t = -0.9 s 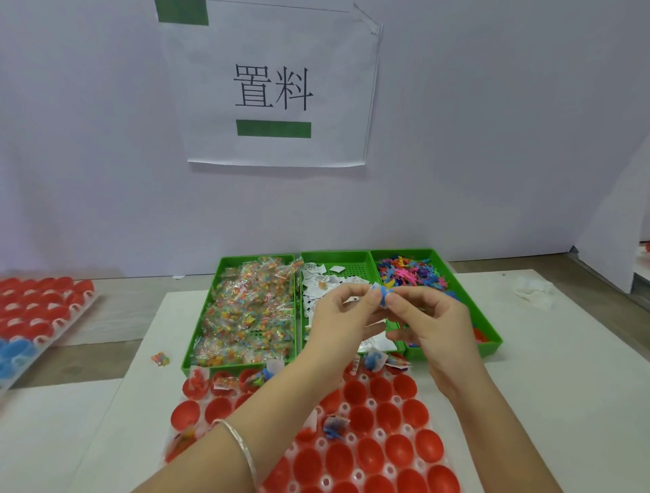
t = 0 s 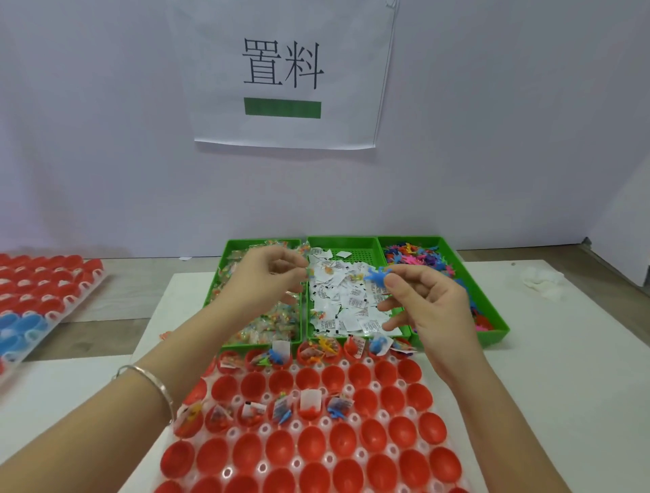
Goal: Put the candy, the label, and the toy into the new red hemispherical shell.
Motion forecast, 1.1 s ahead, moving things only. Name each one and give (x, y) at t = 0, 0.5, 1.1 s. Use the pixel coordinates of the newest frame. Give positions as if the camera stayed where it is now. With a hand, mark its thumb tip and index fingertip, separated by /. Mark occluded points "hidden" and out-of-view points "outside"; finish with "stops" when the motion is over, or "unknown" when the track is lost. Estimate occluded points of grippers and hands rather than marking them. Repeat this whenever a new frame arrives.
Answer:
small blue plastic toy: (377, 278) (349, 296) (366, 387)
small white printed label: hidden (347, 308) (373, 400)
left hand: (302, 271)/(305, 268) (339, 301)/(349, 292) (397, 487)/(407, 419)
right hand: (385, 279)/(384, 272) (360, 299)/(355, 290) (370, 381)/(365, 373)

